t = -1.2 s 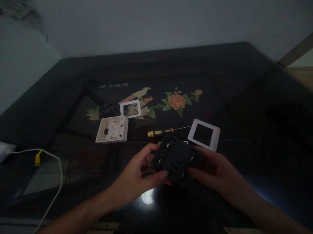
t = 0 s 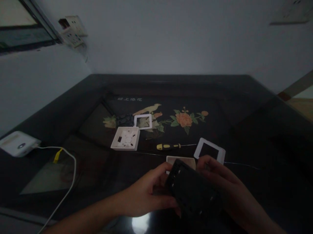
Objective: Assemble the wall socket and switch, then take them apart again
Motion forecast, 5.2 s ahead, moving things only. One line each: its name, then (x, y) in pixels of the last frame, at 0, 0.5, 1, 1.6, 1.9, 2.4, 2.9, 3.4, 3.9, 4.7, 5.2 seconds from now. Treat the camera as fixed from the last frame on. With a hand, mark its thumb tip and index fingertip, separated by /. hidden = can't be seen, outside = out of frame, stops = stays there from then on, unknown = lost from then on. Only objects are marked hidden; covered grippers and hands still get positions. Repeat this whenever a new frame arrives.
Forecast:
dark square switch module: (194, 191) (162, 147) (155, 141) (149, 148) (133, 165) (135, 167) (140, 167) (137, 167) (136, 165) (101, 141) (111, 142)
wide white faceplate frame: (210, 152) (210, 152) (210, 152) (209, 152) (210, 153) (206, 150) (193, 132) (129, 128) stops
white mounting box: (180, 164) (180, 164) (180, 164) (180, 164) (180, 164) (180, 164) (180, 164) (180, 164) (180, 164) (138, 161) (133, 158)
yellow and black screwdriver: (169, 147) (169, 147) (169, 147) (169, 147) (169, 147) (169, 147) (169, 147) (169, 147) (169, 147) (169, 147) (160, 148)
left hand: (181, 207)/(184, 180) (158, 156)/(156, 140) (156, 150)/(152, 135) (149, 156)/(144, 137) (128, 172)/(135, 158) (119, 178)/(135, 164) (129, 177)/(142, 165) (133, 179)/(141, 164) (129, 174)/(138, 160) (93, 138)/(95, 130) (105, 142)/(107, 134)

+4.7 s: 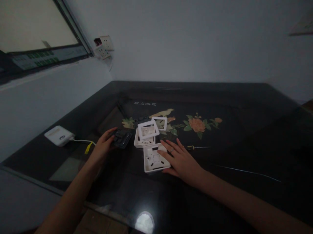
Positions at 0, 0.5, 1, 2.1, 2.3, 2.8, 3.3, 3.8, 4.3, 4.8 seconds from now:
dark square switch module: (122, 138) (129, 140) (129, 144) stops
yellow and black screwdriver: (190, 148) (178, 149) (167, 150) (169, 143) (166, 141) stops
left hand: (116, 135)/(117, 129) (125, 140)/(126, 133) (124, 145)/(126, 137) (208, 207)/(206, 201) (198, 207)/(198, 200) (197, 194)/(191, 190) (198, 198)/(190, 194) (198, 197)/(190, 194) (199, 200)/(189, 195) (199, 203)/(186, 195)
right hand: (163, 171)/(158, 153) (174, 159)/(168, 145) (172, 147)/(166, 145) (177, 154)/(171, 149) (173, 155)/(167, 150) (188, 160)/(181, 157) (196, 172)/(202, 186) (196, 176)/(203, 189) (196, 177)/(203, 189) (194, 178)/(201, 190)

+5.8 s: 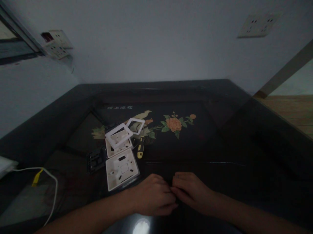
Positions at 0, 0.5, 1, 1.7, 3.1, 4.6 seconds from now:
left hand: (176, 205)/(166, 204) (176, 206)/(166, 204) (176, 205)/(166, 204) (177, 204)/(166, 204) (177, 204)/(167, 203) (172, 226)/(170, 222)

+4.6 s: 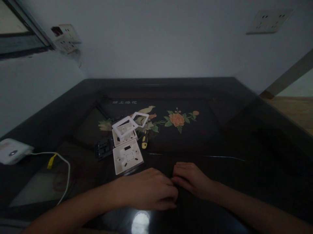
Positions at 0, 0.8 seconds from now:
left hand: (173, 207)/(171, 203) (115, 125)/(120, 119)
right hand: (170, 178)/(177, 185) (134, 133)/(135, 126)

